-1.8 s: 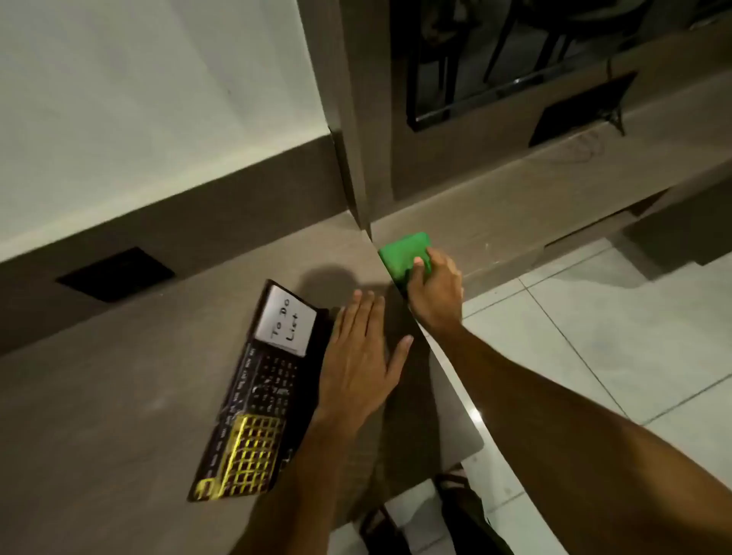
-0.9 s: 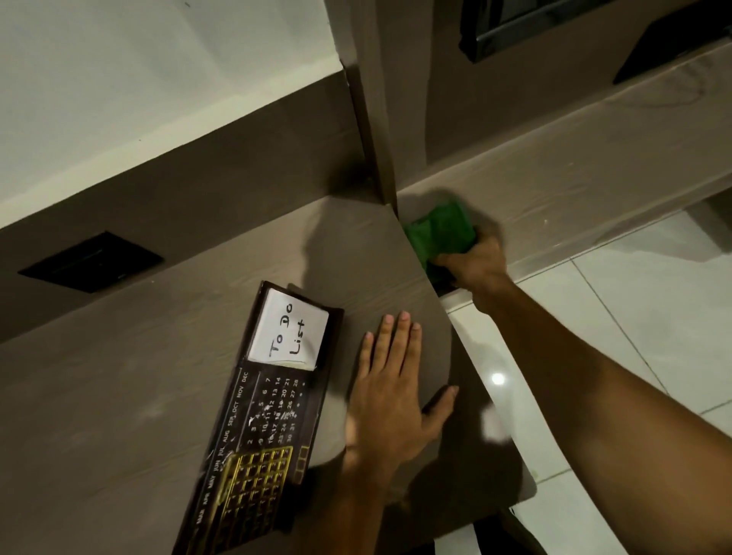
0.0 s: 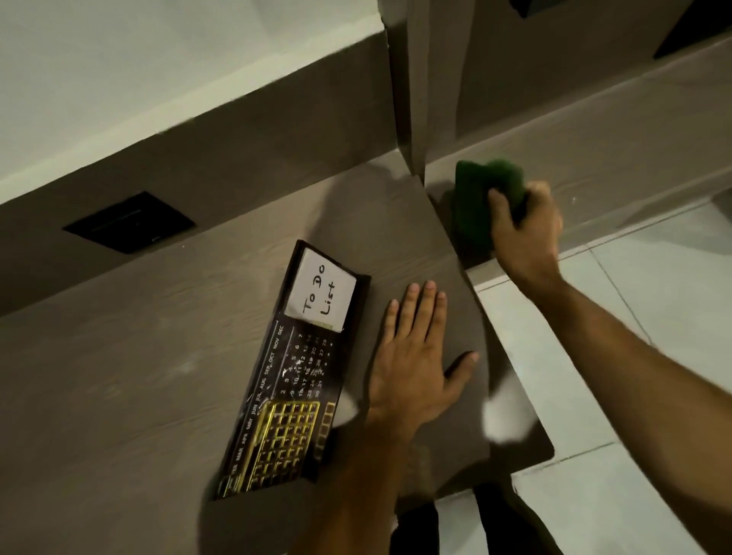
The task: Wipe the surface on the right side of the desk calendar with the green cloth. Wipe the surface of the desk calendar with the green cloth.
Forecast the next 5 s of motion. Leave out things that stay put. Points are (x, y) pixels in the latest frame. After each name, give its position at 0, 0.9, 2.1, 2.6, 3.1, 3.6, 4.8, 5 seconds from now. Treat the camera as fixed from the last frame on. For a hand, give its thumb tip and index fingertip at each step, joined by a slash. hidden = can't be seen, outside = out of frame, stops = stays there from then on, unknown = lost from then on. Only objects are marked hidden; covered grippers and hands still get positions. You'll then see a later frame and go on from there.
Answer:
green cloth: (485, 200) (311, 380) (326, 397) (354, 338) (385, 283) (380, 296) (347, 354) (365, 291)
brown desk calendar with to-do note: (297, 372) (303, 350) (307, 343) (305, 346) (304, 345) (303, 344) (304, 345) (300, 340)
left hand: (473, 351)/(437, 292) (277, 440)/(207, 377) (279, 438)/(225, 366) (278, 441)/(224, 367) (278, 438)/(223, 364) (276, 438)/(224, 364) (272, 436)/(227, 361) (269, 436)/(228, 357)
right hand: (496, 192)/(505, 190) (336, 421)/(337, 341) (342, 448)/(295, 411) (365, 374)/(340, 338) (388, 319)/(380, 282) (375, 350)/(359, 300) (363, 395)/(330, 373) (390, 328)/(356, 297)

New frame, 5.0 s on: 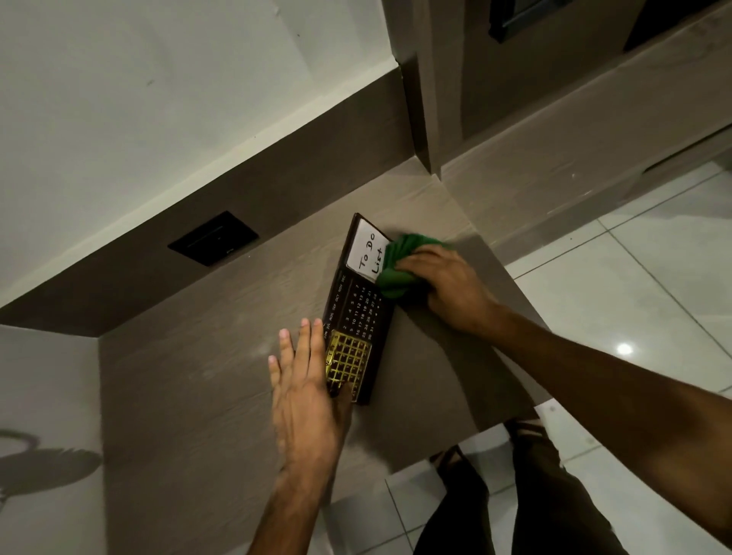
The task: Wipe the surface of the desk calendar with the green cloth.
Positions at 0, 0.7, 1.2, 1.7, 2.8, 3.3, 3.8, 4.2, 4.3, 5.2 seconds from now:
green cloth: (406, 263) (411, 249) (410, 255) (376, 369) (351, 304) (370, 292) (337, 346) (346, 277) (357, 239) (377, 318)
left hand: (345, 382)/(311, 316) (347, 382)/(311, 316) (349, 381)/(310, 317) (348, 388)/(307, 318) (338, 388)/(309, 329) (339, 386)/(306, 325) (339, 392)/(303, 332) (341, 386)/(304, 326) (340, 388)/(304, 327) (343, 387)/(303, 319)
right hand: (431, 291)/(400, 269) (440, 276)/(409, 245) (433, 279)/(406, 251) (406, 393)/(370, 366) (382, 347)/(343, 311) (397, 342)/(364, 298) (363, 382)/(318, 367) (377, 308)/(331, 290) (386, 272)/(346, 248) (397, 357)/(363, 322)

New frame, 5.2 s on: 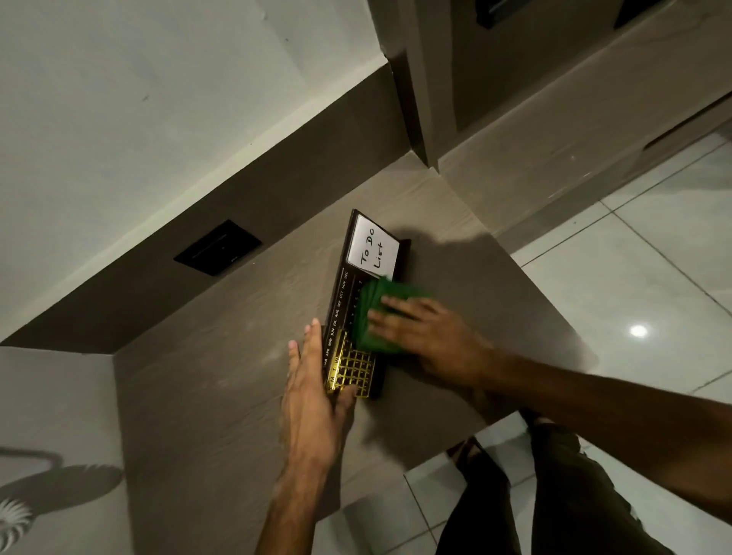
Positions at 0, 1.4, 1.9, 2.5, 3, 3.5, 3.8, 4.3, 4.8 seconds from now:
green cloth: (384, 315) (397, 278) (400, 289) (387, 293) (392, 315) (395, 287) (394, 310) (388, 343) (381, 311)
left hand: (355, 385)/(310, 320) (350, 380)/(316, 301) (353, 381)/(318, 301) (356, 376)/(318, 295) stops
right hand: (407, 351)/(371, 319) (420, 308)/(387, 291) (421, 323)/(391, 313) (413, 322)/(385, 312) (411, 356)/(385, 343) (404, 322)/(385, 307) (413, 344)/(384, 324) (408, 380)/(373, 344) (397, 339)/(363, 315)

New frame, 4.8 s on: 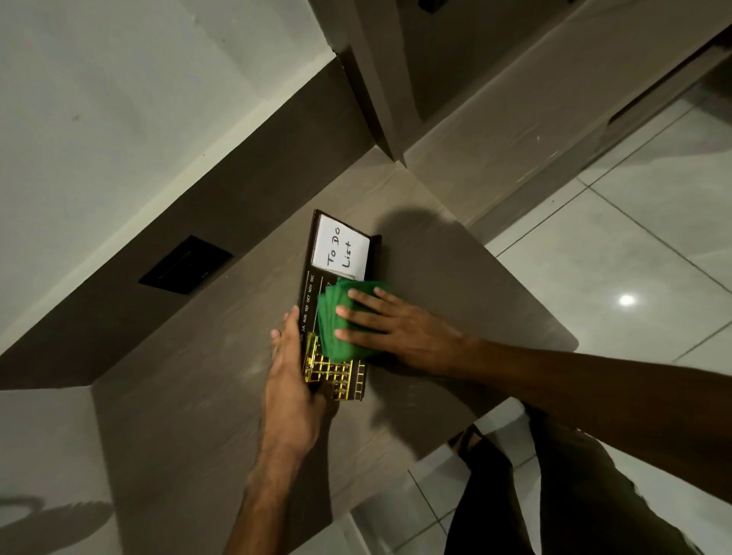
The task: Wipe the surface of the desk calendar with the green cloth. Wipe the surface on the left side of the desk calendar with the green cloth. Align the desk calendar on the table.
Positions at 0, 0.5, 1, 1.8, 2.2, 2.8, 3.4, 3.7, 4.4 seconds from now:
green cloth: (347, 319) (329, 325) (334, 237) (367, 424) (446, 205) (462, 181) (444, 178) stops
brown desk calendar with to-do note: (337, 306) (336, 306) (335, 307) (337, 306) (327, 310) (327, 310) (327, 310) (324, 309) (299, 320)
left hand: (334, 381)/(291, 306) (334, 382)/(293, 308) (332, 381)/(293, 304) (336, 377)/(290, 304) (425, 289)/(374, 237) (472, 297)/(432, 257) (471, 294)/(429, 253) (403, 322)/(339, 268) (299, 387)/(268, 314)
right hand: (376, 342)/(337, 321) (354, 334)/(316, 323) (369, 255)/(328, 236) (400, 413)/(355, 392) (462, 216)/(450, 186) (462, 227)/(452, 177) (440, 211)/(432, 140) (381, 259)/(349, 198) (364, 303)/(361, 268)

